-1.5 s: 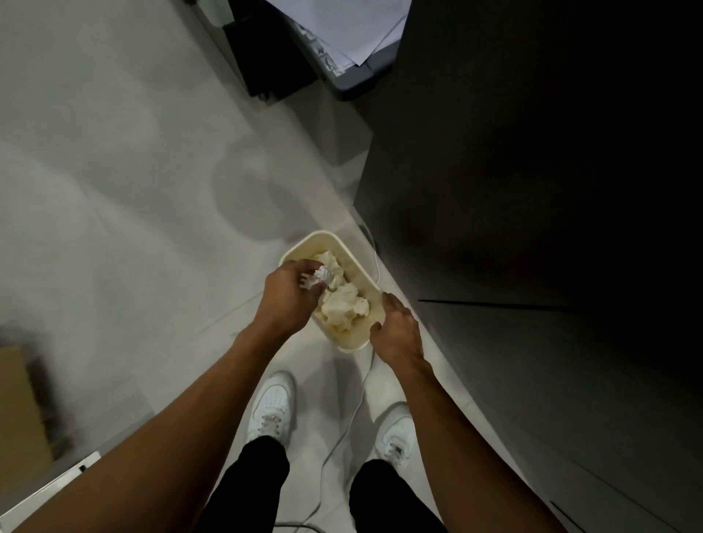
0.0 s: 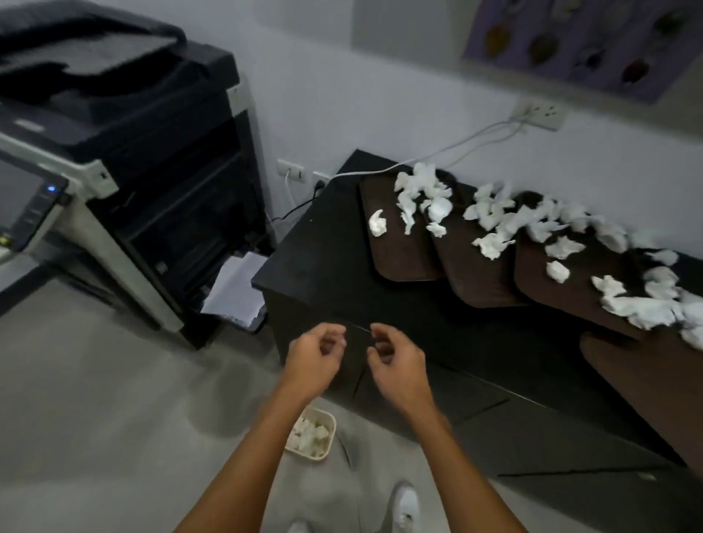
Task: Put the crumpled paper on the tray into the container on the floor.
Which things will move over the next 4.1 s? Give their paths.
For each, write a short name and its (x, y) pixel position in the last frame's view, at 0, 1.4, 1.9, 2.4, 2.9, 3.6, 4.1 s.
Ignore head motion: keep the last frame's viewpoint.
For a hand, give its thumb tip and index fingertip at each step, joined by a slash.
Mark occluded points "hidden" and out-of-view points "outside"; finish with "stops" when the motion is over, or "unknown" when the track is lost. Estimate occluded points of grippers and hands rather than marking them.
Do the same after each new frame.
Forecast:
small crumpled white paper: hidden outside outside outside outside outside (617, 284)
long twisted white paper: (657, 313) (657, 313) (657, 313) (657, 313) (662, 311) (671, 264) (543, 252)
left hand: (342, 344)/(346, 333) (689, 327)/(693, 317) (685, 324)/(690, 317) outside (676, 299)/(684, 294) (691, 250)/(690, 243) (548, 248)/(552, 238)
right hand: (370, 350)/(371, 326) outside (701, 354)/outside outside outside outside (601, 286)/(613, 274)

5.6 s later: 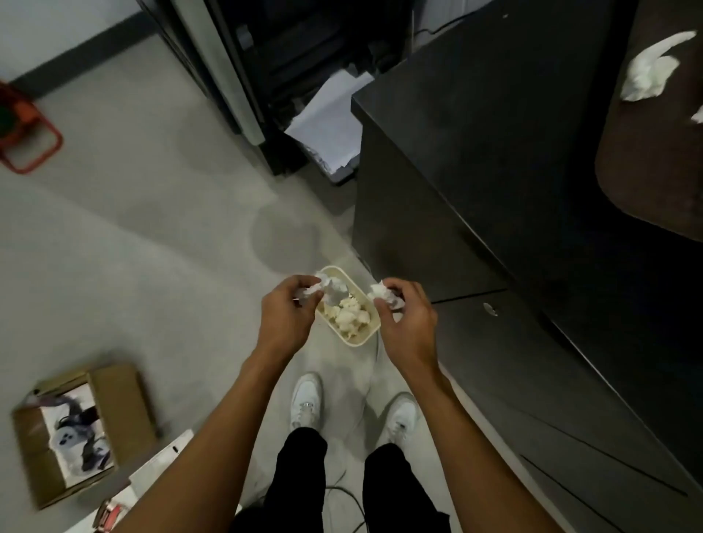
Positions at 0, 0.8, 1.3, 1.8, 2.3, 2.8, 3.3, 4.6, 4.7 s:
small crumpled white paper: (386, 295) (370, 306) (338, 307) hidden hidden hidden hidden hidden hidden
long twisted white paper: (327, 288) (340, 311) hidden hidden hidden hidden hidden hidden hidden
left hand: (319, 292)/(318, 284) (327, 317)/(325, 307) (308, 309)/(311, 305) (314, 311)/(320, 306) (407, 282)/(425, 272) outside outside outside outside
right hand: (379, 301)/(385, 284) (363, 309)/(369, 299) (335, 313)/(344, 296) (372, 319)/(369, 306) (473, 324)/(474, 297) outside outside outside outside

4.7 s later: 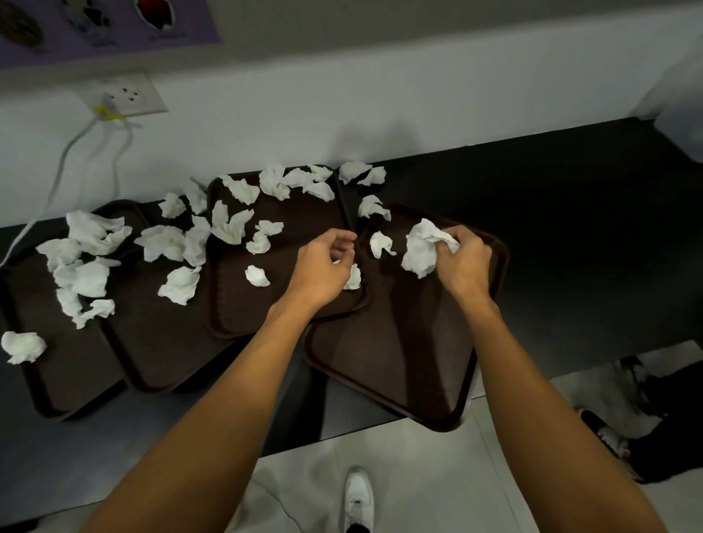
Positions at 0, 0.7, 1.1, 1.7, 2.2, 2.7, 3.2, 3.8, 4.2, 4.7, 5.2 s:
large crumpled white paper: (424, 246) (416, 293) (397, 300) (394, 332) (417, 334) (418, 321) (350, 330) (141, 454) outside outside outside
crumpled white paper wad: hidden (421, 263) (421, 263) (421, 263) (431, 258) (409, 260) (273, 311) (23, 521) outside outside outside
left hand: (349, 251)/(354, 237) (353, 260)/(360, 248) (355, 267)/(360, 255) (378, 264)/(384, 254) (412, 275)/(426, 251) (400, 265)/(401, 257) (291, 311)/(283, 297) (51, 509)/(34, 497) outside outside outside
right hand: (444, 243)/(439, 237) (404, 306)/(426, 267) (404, 314)/(407, 299) (412, 335)/(394, 323) (430, 344)/(417, 320) (423, 330)/(421, 309) (351, 338)/(351, 317) (144, 464)/(140, 436) outside outside outside/(120, 531)

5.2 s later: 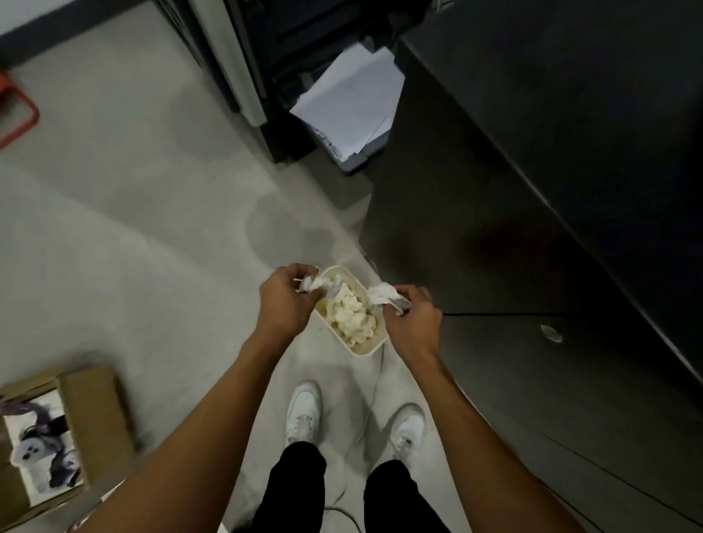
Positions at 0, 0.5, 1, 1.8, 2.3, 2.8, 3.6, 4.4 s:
large crumpled white paper: (387, 297) (337, 303) hidden hidden hidden hidden hidden hidden
crumpled white paper wad: (319, 285) (304, 284) (329, 288) hidden hidden hidden hidden hidden
left hand: (324, 290)/(317, 274) (307, 287)/(301, 278) (337, 292)/(328, 278) (351, 314)/(352, 304) (569, 331)/(592, 299) unknown
right hand: (389, 307)/(394, 292) (341, 308)/(357, 285) (373, 336)/(381, 312) (384, 333)/(398, 306) (681, 412)/outside unknown

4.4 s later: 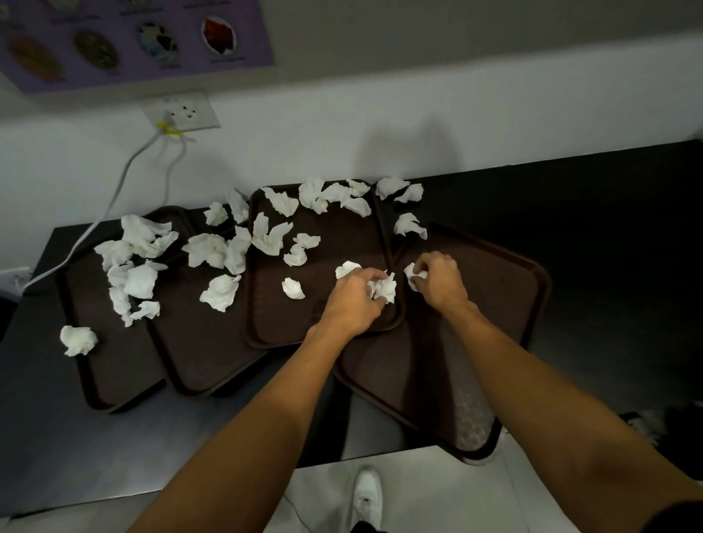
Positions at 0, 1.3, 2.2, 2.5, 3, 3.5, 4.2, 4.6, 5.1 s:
small curled white paper: (414, 275) (346, 311) outside outside outside outside hidden hidden hidden
crumpled white paper piece: (383, 288) (284, 311) outside outside outside outside (193, 526) hidden hidden
left hand: (384, 300)/(386, 278) (286, 320)/(280, 306) outside outside outside outside outside/(190, 526) outside outside
right hand: (414, 283)/(416, 274) (346, 316)/(350, 294) outside/(29, 521) outside outside/(124, 526) outside/(186, 522) (224, 526)/(219, 497) outside/(190, 519) outside

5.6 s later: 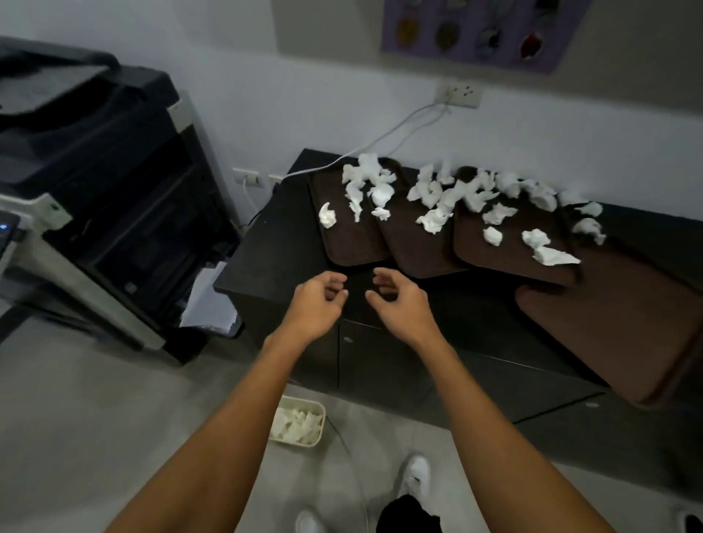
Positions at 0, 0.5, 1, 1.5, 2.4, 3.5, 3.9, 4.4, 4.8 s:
tapered crumpled white paper: (555, 256) (555, 256) (551, 249) (544, 259) (567, 259) (330, 313) (285, 359) (289, 384) (281, 396)
small white paper ball: (492, 235) (492, 235) (492, 235) (495, 237) (483, 241) (277, 313) (245, 374) (253, 400) (248, 411)
left hand: (345, 293)/(345, 280) (472, 242)/(472, 228) (521, 230)/(522, 219) (511, 233)/(511, 224) (508, 240)/(501, 227) (282, 316)/(278, 301) (244, 371)/(242, 362) (252, 392)/(248, 388) (248, 403)/(245, 399)
right hand: (367, 294)/(374, 272) (506, 247)/(514, 231) (549, 249)/(554, 239) (545, 260)/(548, 252) (564, 256)/(569, 249) (324, 314)/(326, 305) (279, 358)/(279, 350) (280, 383)/(283, 379) (273, 397)/(276, 393)

